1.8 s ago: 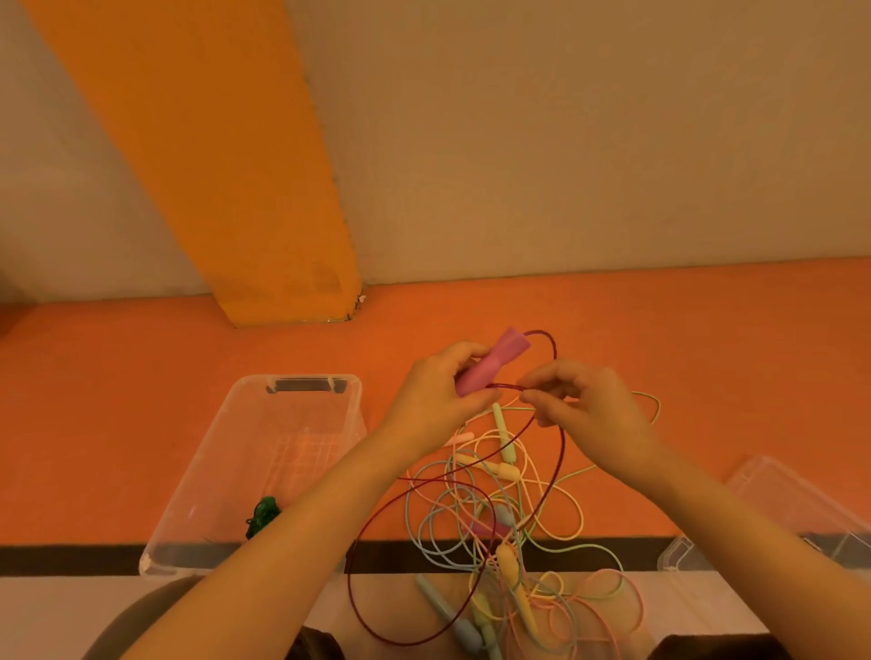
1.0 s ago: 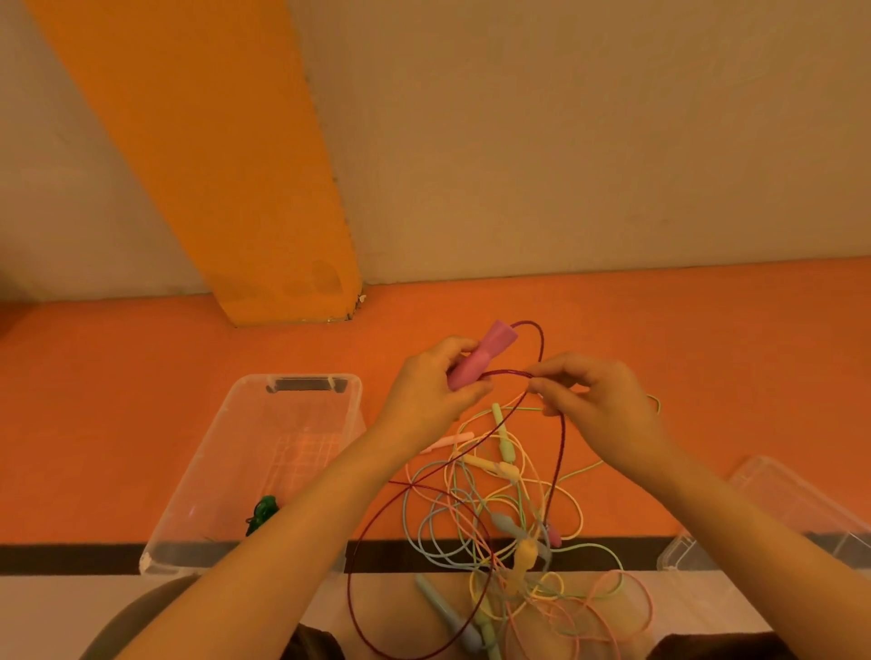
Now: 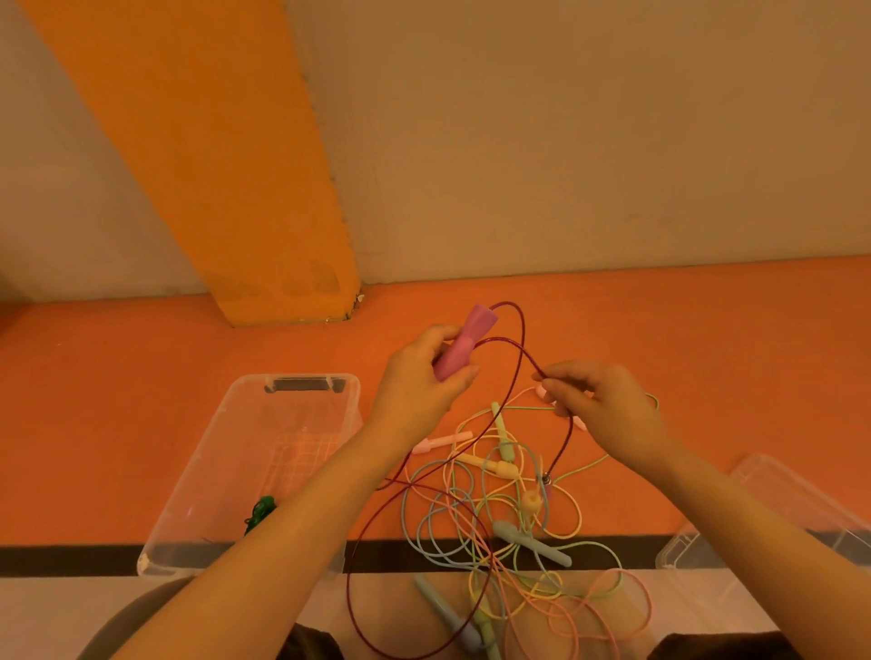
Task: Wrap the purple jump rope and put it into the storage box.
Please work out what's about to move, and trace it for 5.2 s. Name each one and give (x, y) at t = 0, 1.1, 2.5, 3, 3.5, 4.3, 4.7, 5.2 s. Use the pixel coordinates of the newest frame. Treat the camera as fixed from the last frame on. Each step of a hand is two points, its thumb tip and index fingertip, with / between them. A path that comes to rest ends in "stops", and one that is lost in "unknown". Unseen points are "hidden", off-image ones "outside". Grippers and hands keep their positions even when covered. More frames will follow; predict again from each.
purple jump rope: (465, 343) (471, 342) (483, 353) (492, 374) (467, 338) (490, 376) (502, 400) (504, 399)
left hand: (475, 367)/(468, 331) (482, 363)/(476, 327) (494, 375)/(485, 341) (503, 398)/(493, 365) (478, 360)/(470, 329) (494, 400)/(488, 379) (505, 403)/(500, 383) (513, 441)/(497, 378)
right hand: (544, 382)/(531, 381) (540, 400)/(534, 396) (541, 457)/(536, 452) (530, 412)/(530, 407) (533, 478)/(535, 460) (535, 382)/(523, 398) (520, 404)/(525, 394) (520, 408)/(538, 412)

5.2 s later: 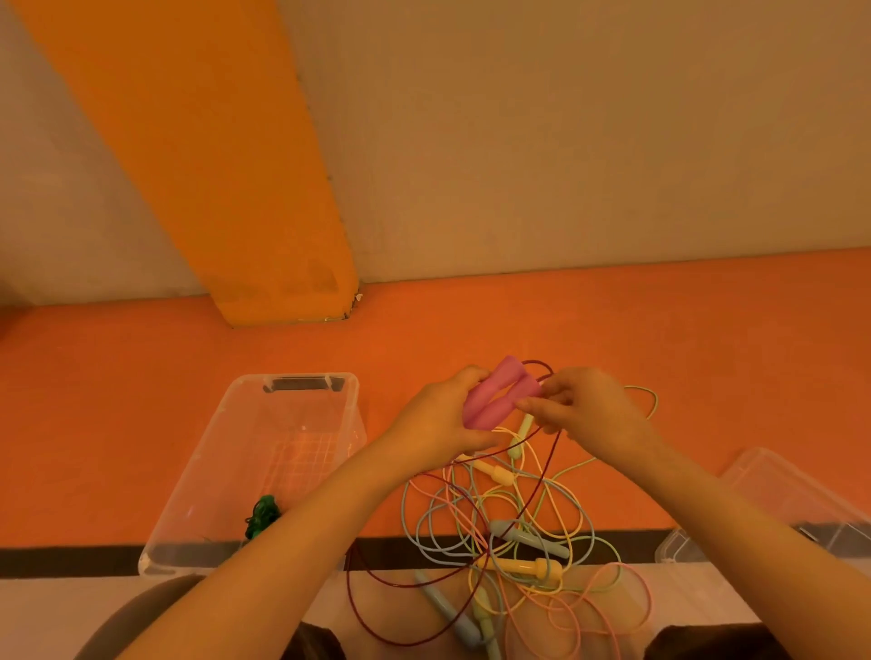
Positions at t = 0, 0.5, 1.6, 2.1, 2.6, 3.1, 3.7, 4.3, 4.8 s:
purple jump rope: (499, 395) (518, 443) (548, 383) (531, 394) (526, 402) (470, 357) (421, 323) (439, 324) (445, 324)
left hand: (509, 436)/(492, 374) (523, 484)/(521, 426) (551, 401)/(524, 357) (528, 415)/(501, 374) (519, 427)/(499, 382) (467, 381)/(442, 349) (418, 339)/(389, 319) (448, 332)/(420, 354) (443, 362)/(425, 342)
right hand: (516, 404)/(533, 407) (524, 464)/(512, 415) (555, 395)/(565, 363) (544, 407)/(541, 356) (564, 407)/(560, 393) (567, 382)/(572, 385) (575, 378)/(575, 386) (557, 380)/(557, 394) (580, 369)/(569, 352)

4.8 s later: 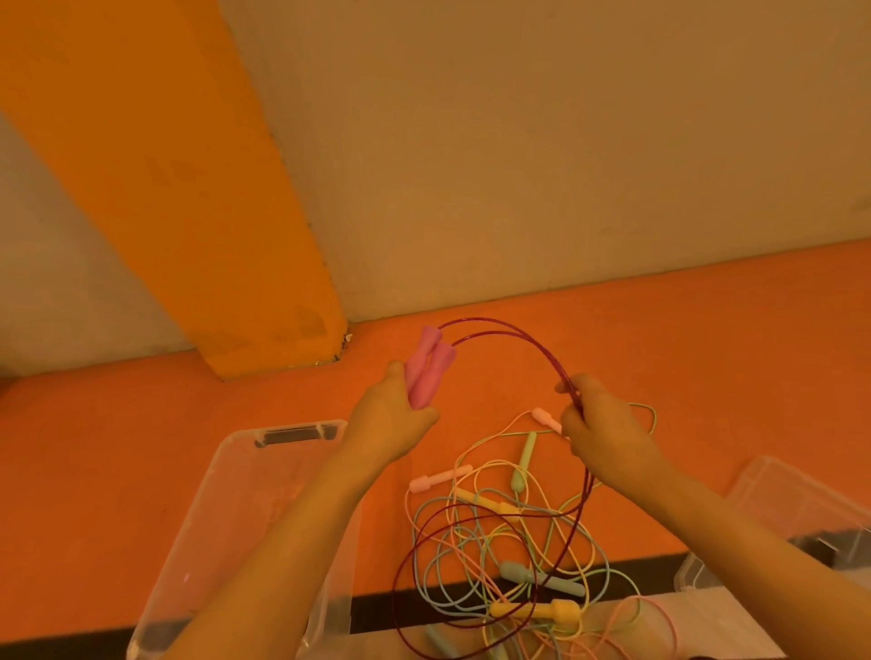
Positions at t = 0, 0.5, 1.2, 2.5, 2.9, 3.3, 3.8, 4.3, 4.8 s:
purple jump rope: (427, 369) (430, 396) (430, 362) (467, 371) (458, 360) (447, 355) (462, 368) (476, 387) (494, 414)
left hand: (429, 408)/(409, 389) (418, 414)/(399, 397) (426, 393)/(413, 391) (468, 407)/(459, 397) (467, 396)/(460, 387) (454, 393)/(445, 376) (462, 399)/(456, 379) (481, 419)/(456, 392) (501, 496)/(469, 421)
right hand: (567, 404)/(554, 386) (586, 369)/(576, 367) (554, 391)/(541, 389) (463, 462)/(446, 474) (462, 467)/(453, 494) (467, 473)/(468, 495) (490, 472)/(491, 490) (530, 464)/(536, 470) (537, 464)/(541, 461)

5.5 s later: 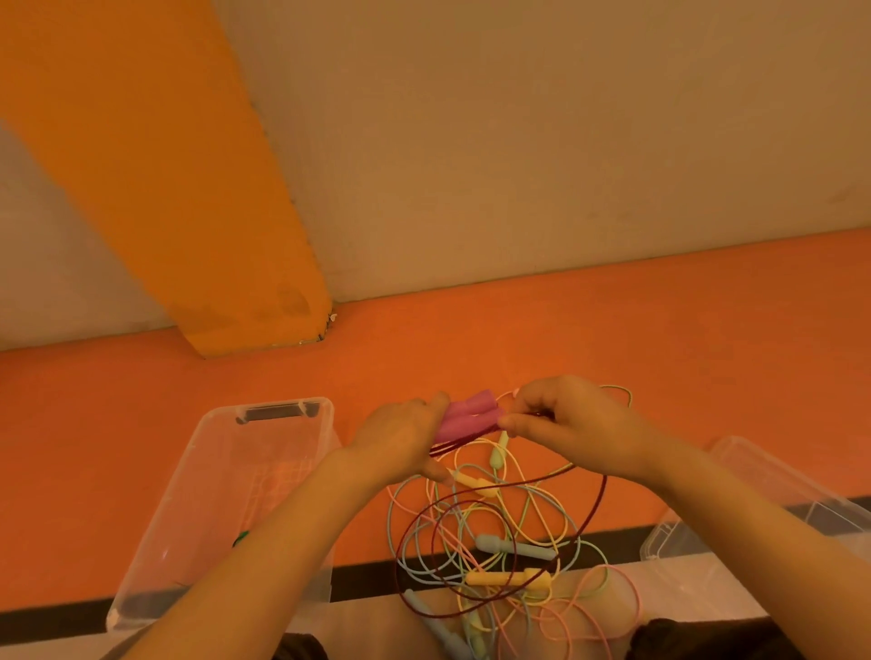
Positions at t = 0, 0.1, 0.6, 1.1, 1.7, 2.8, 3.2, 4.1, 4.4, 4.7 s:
purple jump rope: (463, 419) (474, 424) (510, 446) (516, 438) (516, 453) (430, 394) (411, 372) (392, 346) (389, 344) (371, 327)
left hand: (455, 482)/(440, 414) (458, 480)/(448, 413) (483, 472)/(485, 408) (473, 497)/(483, 408) (485, 451)/(497, 389) (406, 446)/(415, 354) (410, 412)/(398, 333) (384, 389)/(369, 347) (384, 390)/(366, 348) (378, 375)/(353, 342)
right hand: (497, 420)/(514, 433) (503, 409)/(520, 425) (511, 387)/(520, 397) (506, 373)/(517, 391) (492, 383)/(499, 399) (555, 386)/(549, 378) (545, 381)/(535, 392) (500, 413)/(492, 418) (485, 433)/(487, 448) (470, 414)/(455, 414)

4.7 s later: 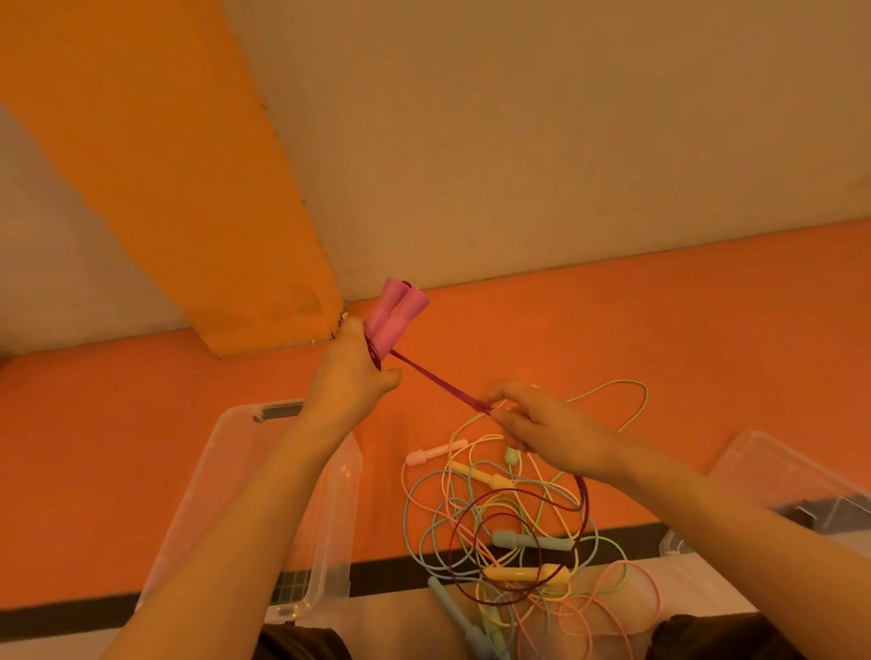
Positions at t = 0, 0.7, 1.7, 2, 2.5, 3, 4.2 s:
purple jump rope: (389, 324) (410, 353) (459, 411) (498, 436) (507, 444) (524, 441) (549, 471)
left hand: (396, 371)/(371, 340) (392, 386)/(379, 356) (452, 415)/(442, 387) (466, 467)/(464, 414) (470, 481)/(467, 425) (520, 466)/(510, 367) (510, 495)/(535, 422)
right hand: (489, 410)/(474, 410) (472, 415)/(470, 436) (460, 427)/(458, 436) (492, 383)/(493, 400) (509, 368)/(505, 378) (518, 361)/(518, 372) (513, 387)/(518, 396)

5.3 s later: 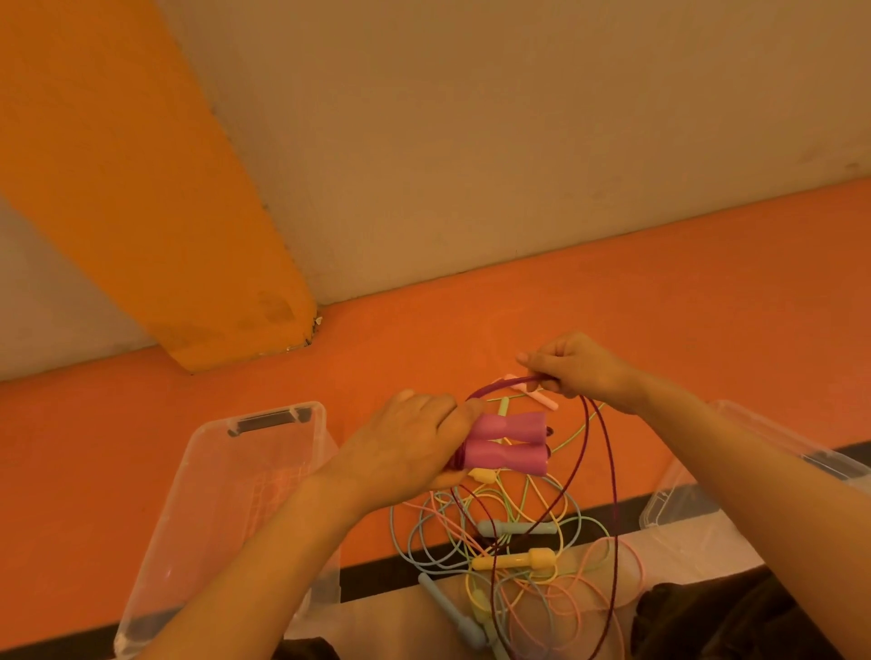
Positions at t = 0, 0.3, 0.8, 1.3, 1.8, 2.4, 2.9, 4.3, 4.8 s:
purple jump rope: (493, 444) (465, 414) (441, 389) (434, 373) (428, 363) (408, 347) (402, 345) (394, 364) (424, 376)
left hand: (470, 464)/(475, 399) (449, 442)/(448, 382) (441, 421)/(433, 370) (436, 399)/(422, 346) (433, 387)/(415, 347) (418, 369)/(394, 345) (415, 366)/(386, 350) (401, 406)/(367, 370) (429, 405)/(402, 357)
right hand: (516, 354)/(541, 388) (526, 352)/(539, 388) (521, 362)/(522, 377) (513, 367)/(518, 386) (508, 361)/(502, 370) (491, 386)/(482, 394) (479, 396)/(459, 399) (430, 428)/(440, 449) (430, 425)/(438, 430)

